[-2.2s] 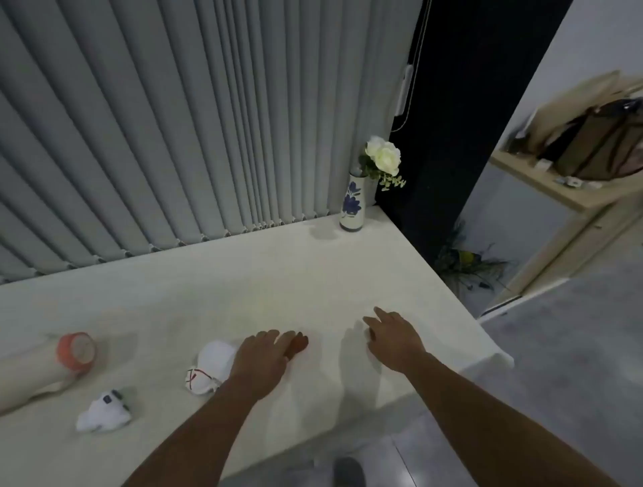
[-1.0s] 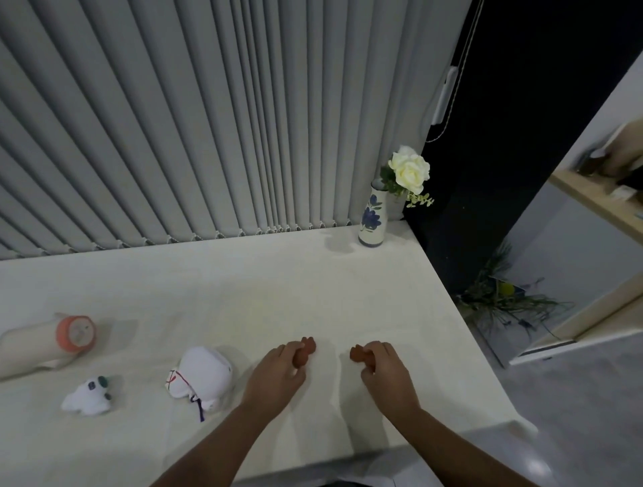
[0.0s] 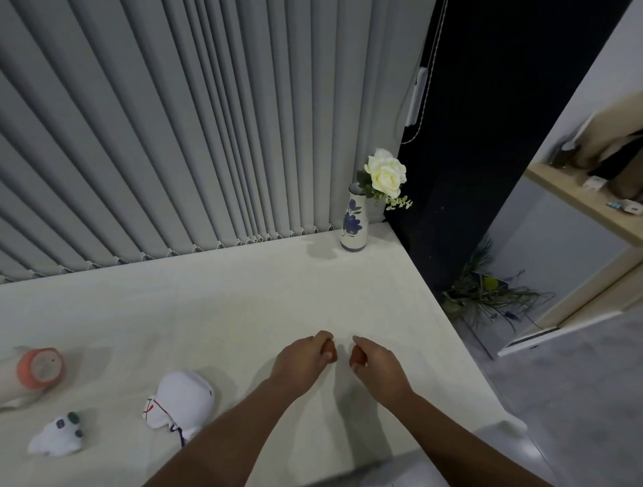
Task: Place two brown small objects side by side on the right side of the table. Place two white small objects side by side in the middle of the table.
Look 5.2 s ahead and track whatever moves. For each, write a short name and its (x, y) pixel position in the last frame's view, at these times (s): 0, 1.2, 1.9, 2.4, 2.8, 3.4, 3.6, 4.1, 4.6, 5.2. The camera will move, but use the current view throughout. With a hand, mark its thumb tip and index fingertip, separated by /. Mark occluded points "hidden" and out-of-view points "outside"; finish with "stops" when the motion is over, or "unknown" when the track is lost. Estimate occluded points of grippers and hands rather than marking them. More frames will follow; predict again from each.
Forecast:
small white spotted figurine: (57, 436) (57, 436) (57, 436) (57, 436) (57, 436) (61, 433) (71, 423) (93, 416) (152, 372) (224, 345)
round white figurine with red and purple cord: (181, 403) (181, 403) (181, 403) (181, 403) (181, 403) (170, 401) (180, 398) (175, 395) (191, 357) (256, 341)
left hand: (330, 352)/(332, 337) (329, 347)/(334, 328) (297, 355)/(294, 330) (155, 390)/(161, 369) (49, 461)/(43, 434) (60, 458)/(58, 424) (66, 444)/(73, 414) (85, 436)/(95, 407) (147, 384)/(151, 365) (224, 352)/(224, 339)
right hand: (358, 359)/(351, 355) (356, 358)/(352, 341) (347, 352)/(341, 324) (212, 386)/(209, 351) (118, 472)/(124, 422) (152, 424)/(161, 392) (166, 421)/(166, 389) (175, 422)/(169, 387) (189, 368)/(195, 347) (256, 345)/(256, 344)

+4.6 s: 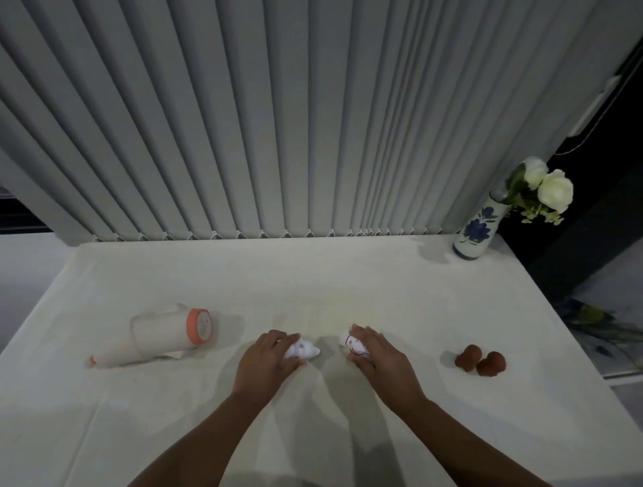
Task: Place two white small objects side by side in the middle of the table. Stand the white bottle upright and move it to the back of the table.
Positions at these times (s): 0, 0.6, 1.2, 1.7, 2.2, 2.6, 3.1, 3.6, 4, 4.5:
small white spotted figurine: (301, 349) (367, 336) (372, 328) stops
round white figurine with red and purple cord: (358, 343) (408, 339) (401, 338) (400, 341) (403, 341) (404, 342) (404, 344) (417, 348) stops
left hand: (303, 360)/(296, 342) (378, 343)/(363, 329) (383, 332)/(371, 321) (378, 337)/(374, 322) (379, 331)/(377, 313) (377, 331)/(376, 315) (369, 331)/(371, 307) (330, 333)/(331, 305) (225, 328)/(227, 305) (103, 345)/(105, 332)
right hand: (352, 354)/(349, 333) (406, 342)/(404, 341) (405, 343)/(401, 336) (404, 340)/(400, 320) (408, 340)/(406, 326) (408, 343)/(406, 329) (410, 345)/(408, 331) (397, 338)/(406, 314) (291, 335)/(300, 310) (148, 373)/(152, 337)

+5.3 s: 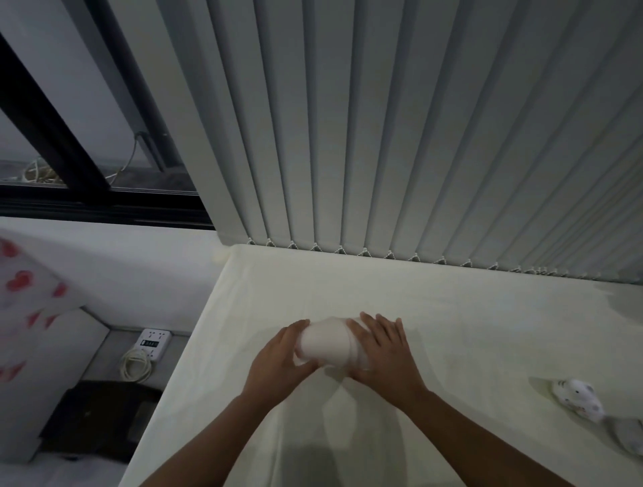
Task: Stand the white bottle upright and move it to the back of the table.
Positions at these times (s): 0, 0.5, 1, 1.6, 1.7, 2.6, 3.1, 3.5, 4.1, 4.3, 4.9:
white doll-shaped bottle with orange base: (334, 343) (345, 333) (344, 323) (352, 314) (360, 316) (403, 343) (439, 344) (515, 335) (544, 328) (539, 331) (542, 335)
left hand: (326, 362)/(307, 321) (335, 349)/(315, 321) (328, 348)/(318, 324) (345, 332)/(342, 308) (349, 325)/(347, 305) (401, 360)/(396, 323) (440, 353)/(435, 322) (523, 344)/(533, 315) (549, 340)/(553, 308) (541, 343)/(541, 311) (550, 352)/(538, 311)
right hand: (343, 373)/(352, 326) (341, 357)/(349, 317) (342, 345)/(341, 302) (359, 324)/(356, 292) (364, 320)/(362, 291) (426, 339)/(419, 318) (462, 346)/(458, 321) (542, 343)/(544, 322) (574, 339)/(583, 321) (567, 343)/(578, 325) (569, 358)/(579, 335)

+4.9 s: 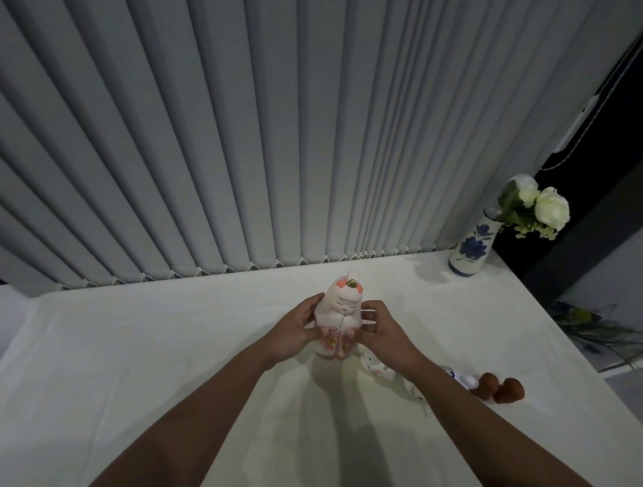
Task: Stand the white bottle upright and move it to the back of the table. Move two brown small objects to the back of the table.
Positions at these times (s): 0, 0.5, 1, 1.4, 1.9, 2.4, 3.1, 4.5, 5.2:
white doll-shaped bottle with orange base: (340, 316) (338, 314) (337, 307) (362, 285) (440, 254) (443, 240) stops
left hand: (331, 332)/(327, 296) (329, 345)/(314, 296) (331, 337)/(330, 295) (357, 315)/(357, 272) (441, 286)/(426, 249) (445, 263)/(433, 237) (441, 261)/(427, 237) (472, 321)/(454, 300) (498, 395)/(495, 366)
right hand: (347, 332)/(356, 310) (337, 346)/(346, 308) (338, 336)/(344, 301) (365, 312)/(371, 282) (450, 283)/(446, 250) (448, 259)/(447, 234) (447, 259)/(450, 238) (503, 327)/(495, 301) (517, 390)/(511, 370)

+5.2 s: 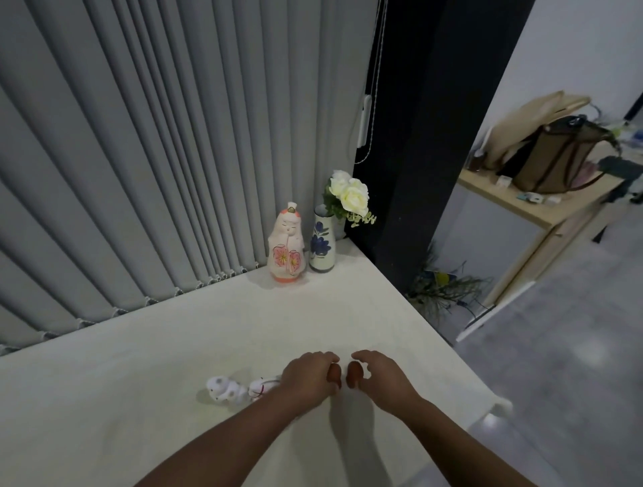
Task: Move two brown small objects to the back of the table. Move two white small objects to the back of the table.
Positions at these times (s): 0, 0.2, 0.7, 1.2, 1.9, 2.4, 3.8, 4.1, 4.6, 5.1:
small brown figurine: (335, 376) (335, 375) (339, 352) (342, 315) (341, 279) (342, 277) (347, 282) stops
small brown figurine: (355, 375) (353, 374) (362, 345) (367, 299) (351, 272) (351, 273) (357, 274) stops
left hand: (337, 383)/(337, 355) (334, 378)/(339, 355) (343, 354)/(341, 335) (346, 314)/(345, 306) (344, 281)/(345, 278) (349, 277)/(348, 276) (351, 288)/(339, 269) (335, 310)/(323, 290) (247, 368)/(247, 342) (218, 416)/(214, 379)
right hand: (354, 372)/(352, 353) (355, 372)/(347, 357) (369, 344)/(370, 349) (372, 298)/(367, 297) (357, 271)/(358, 271) (358, 268)/(360, 271) (374, 275)/(366, 272) (372, 298)/(358, 289) (318, 364)/(298, 335) (260, 415)/(259, 371)

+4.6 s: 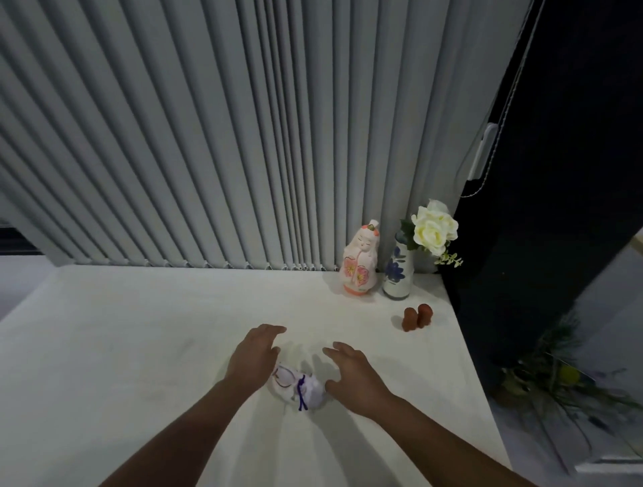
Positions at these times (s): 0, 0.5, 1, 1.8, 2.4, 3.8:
small white spotted figurine: (259, 359) (259, 361) (265, 362) (264, 360) (264, 360) (324, 299)
round white figurine with red and purple cord: (298, 389) (278, 378) (274, 381) (277, 383) (277, 381) (350, 305)
left hand: (273, 347)/(283, 327) (241, 372)/(251, 343) (254, 362)/(263, 347) (249, 359)/(262, 347) (253, 354)/(263, 345) (314, 293)/(325, 284)
right hand: (328, 378)/(325, 343) (263, 390)/(281, 355) (275, 381)/(279, 364) (276, 389)/(278, 376) (276, 385)/(279, 376) (352, 304)/(356, 293)

